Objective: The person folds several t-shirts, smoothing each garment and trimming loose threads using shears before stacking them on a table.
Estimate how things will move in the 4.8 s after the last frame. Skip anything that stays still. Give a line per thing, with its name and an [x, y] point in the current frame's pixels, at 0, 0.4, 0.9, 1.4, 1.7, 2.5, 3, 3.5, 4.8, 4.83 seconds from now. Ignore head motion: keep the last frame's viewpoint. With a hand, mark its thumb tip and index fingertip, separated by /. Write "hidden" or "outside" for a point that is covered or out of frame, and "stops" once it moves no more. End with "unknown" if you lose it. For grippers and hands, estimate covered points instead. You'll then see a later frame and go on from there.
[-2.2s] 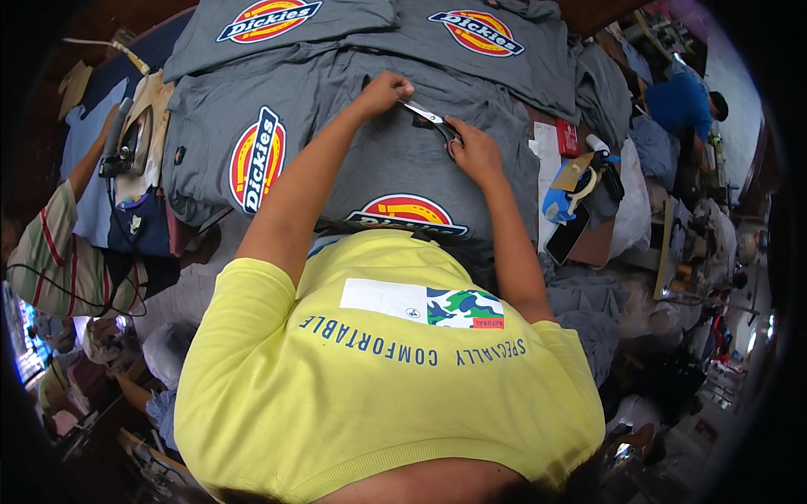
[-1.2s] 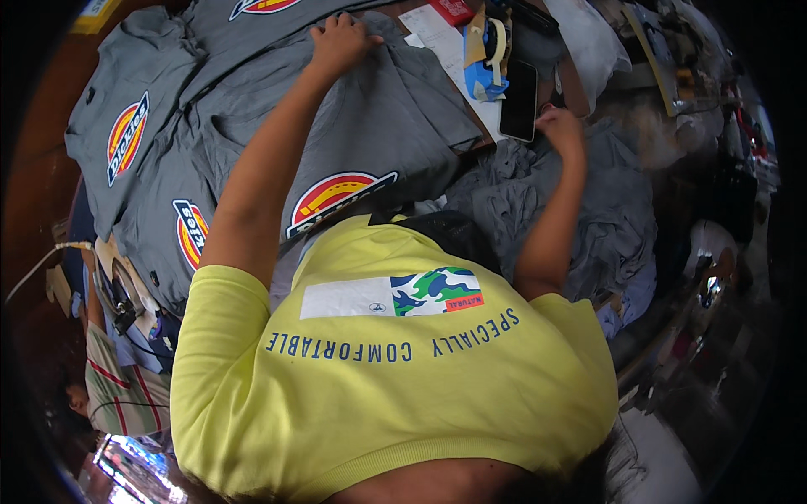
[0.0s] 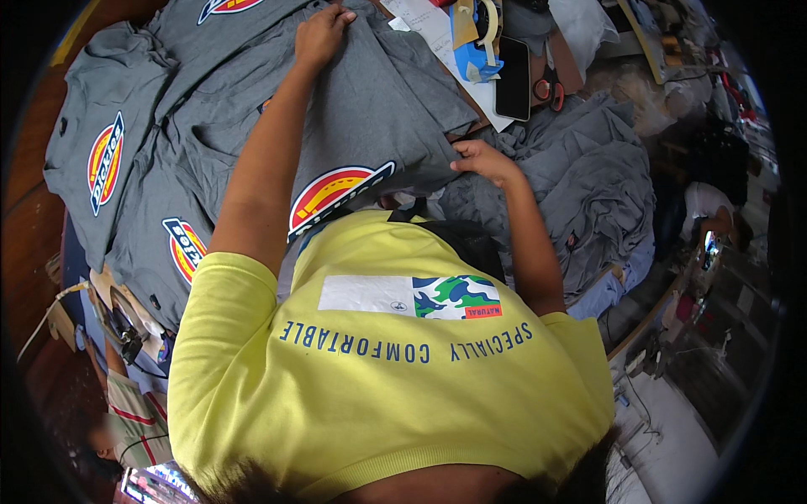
gray Dickies t-shirt: [347, 132] [348, 125] [326, 150] [321, 154] [321, 151] [344, 135] [297, 155] [300, 148] [304, 160] [303, 163]
left hand: [353, 14]/[346, 12] [322, 5]/[323, 5] [239, 119]/[247, 107] [246, 138]/[247, 117] [247, 139]/[247, 111] [358, 64]/[346, 26] [264, 262]/[258, 256] [289, 274]/[278, 269] [309, 274]/[299, 278] [304, 276]/[296, 281]
right hand: [451, 168]/[444, 159] [468, 167]/[475, 159] [442, 195]/[446, 185] [432, 200]/[435, 189] [434, 200]/[441, 191] [449, 176]/[452, 155] [234, 136]/[229, 132] [219, 107]/[198, 110] [240, 99]/[228, 86] [240, 99]/[227, 85]

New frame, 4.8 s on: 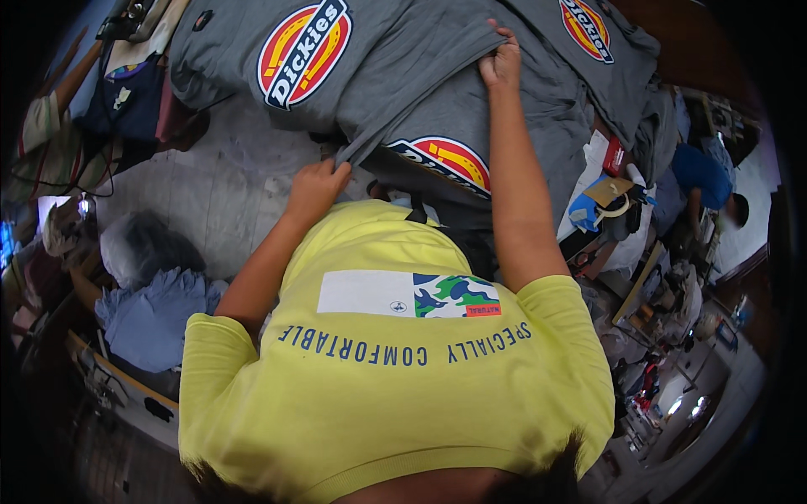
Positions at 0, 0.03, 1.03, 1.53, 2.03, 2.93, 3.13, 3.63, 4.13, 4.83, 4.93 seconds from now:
gray Dickies t-shirt: [441, 116] [440, 117] [439, 119] [462, 124] [485, 166] [456, 120] [457, 117] [468, 114] stops
left hand: [348, 180]/[339, 173] [347, 177]/[338, 172] [286, 166]/[277, 145] [429, 13]/outside [424, 43]/[417, 17] outside outside [443, 97]/[456, 74] [445, 43]/[454, 11] outside outside
right hand: [486, 42]/[500, 29] [487, 41]/[500, 29] [515, 38]/[523, 19] [557, 106]/[573, 104] [609, 243]/[616, 233] [563, 87]/[570, 87] [561, 89]/[569, 91] [494, 136]/[507, 113] [543, 107]/[563, 94] [566, 83]/[569, 84] [566, 80]/[571, 82]

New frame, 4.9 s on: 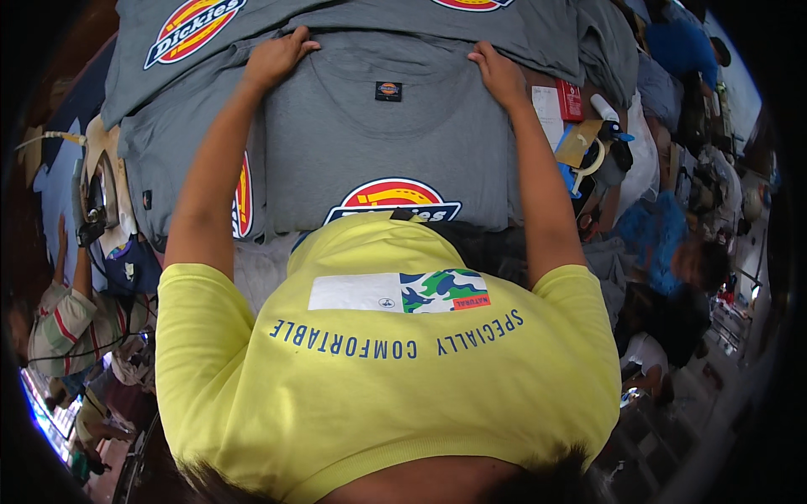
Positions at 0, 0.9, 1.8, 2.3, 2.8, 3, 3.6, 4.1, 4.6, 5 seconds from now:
gray Dickies t-shirt: [391, 156] [392, 163] [390, 171] [412, 300] [639, 471] [411, 148] [421, 149] [406, 151] [404, 154] [399, 148]
left hand: [317, 46]/[299, 39] [299, 48]/[293, 48] [280, 37]/[270, 38] [98, 100]/[105, 25] unknown
right hand: [471, 55]/[479, 52] [473, 58]/[477, 56] [496, 81]/[505, 64] unknown

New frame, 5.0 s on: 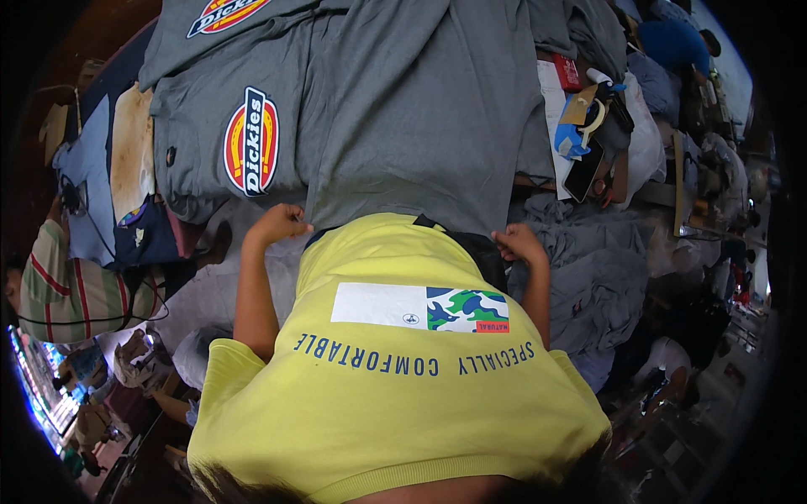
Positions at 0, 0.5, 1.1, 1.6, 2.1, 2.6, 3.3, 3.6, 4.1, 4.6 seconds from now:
gray Dickies t-shirt: [416, 120] [434, 107] [423, 221] [413, 117] [409, 119] [398, 53] [297, 140] [202, 170] hidden outside
left hand: [310, 229]/[300, 227] [234, 154]/[244, 140] [117, 368]/[131, 401] [277, 123]/[288, 129] [250, 152]/[244, 152] unknown
right hand: [493, 234]/[503, 242] [599, 208]/[601, 200] [655, 318]/[647, 305] [532, 171]/[526, 167] [529, 200]/[542, 192] unknown

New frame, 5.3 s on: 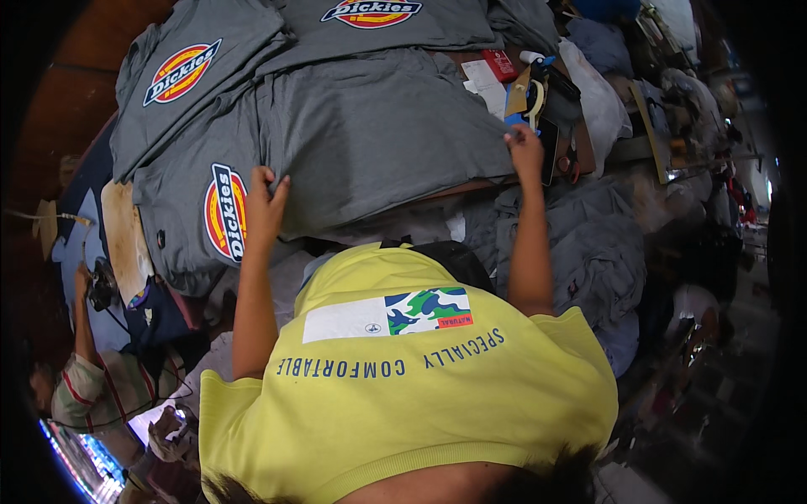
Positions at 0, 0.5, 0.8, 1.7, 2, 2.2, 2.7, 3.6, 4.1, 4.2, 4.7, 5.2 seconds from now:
gray Dickies t-shirt: [385, 139] [349, 140] [352, 191] [344, 149] [336, 156] [335, 161] [335, 161] [335, 161] [324, 163] [325, 163] [317, 133] [317, 136]
left hand: [293, 186]/[278, 179] [104, 243]/[78, 215] [91, 193]/[65, 157] [238, 212]/[227, 199] [226, 225]/[209, 222] [314, 211]/[302, 181] [318, 243]/[298, 208] [230, 239]/[213, 224] [221, 236]/[218, 226] [217, 233]/[214, 225] [202, 188]/[204, 195] [188, 195]/[195, 199]
right hand: [502, 138]/[510, 129] [651, 124]/[667, 90] [619, 58]/[620, 26] [454, 167]/[467, 141] [463, 175]/[466, 157] [424, 195]/[417, 175] [472, 200]/[463, 171] [474, 194]/[472, 176] [478, 185]/[473, 176] [477, 178]/[475, 170] [472, 134]/[475, 127] [477, 132]/[479, 129]

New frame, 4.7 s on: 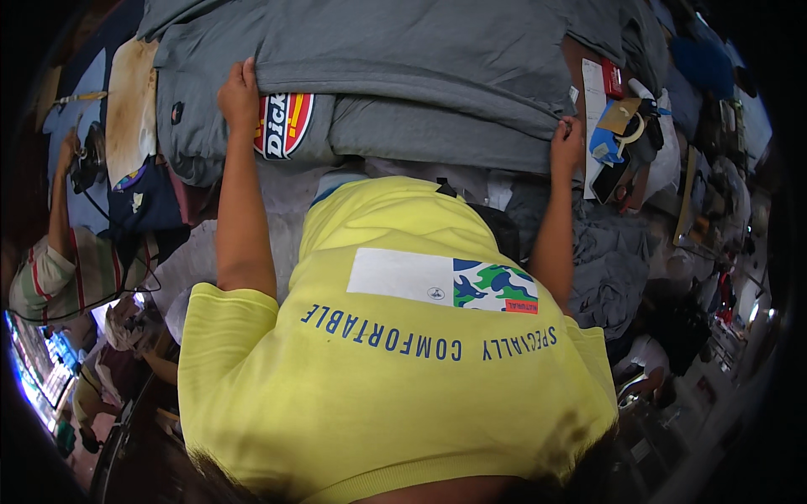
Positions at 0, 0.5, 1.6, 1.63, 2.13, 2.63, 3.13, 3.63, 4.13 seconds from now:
gray Dickies t-shirt: [410, 48] [412, 51] [430, 52] [430, 52] [430, 52] [430, 52] [441, 32] [423, 33] [410, 36]
left hand: [252, 61]/[249, 70] [233, 66]/[238, 73] [409, 125]/[412, 101] [410, 125]/[412, 101] [411, 124]/[411, 97] [419, 115]/[420, 96] [481, 80]/[479, 75] [396, 39]/[385, 31] [423, 89]/[398, 70]
right hand: [561, 123]/[566, 119] [568, 126]/[569, 123] [489, 141]/[496, 116] [489, 141]/[496, 116] [493, 141]/[502, 117] [553, 140]/[573, 129] [548, 151]/[542, 138] [517, 173]/[512, 169] [617, 188]/[624, 190]

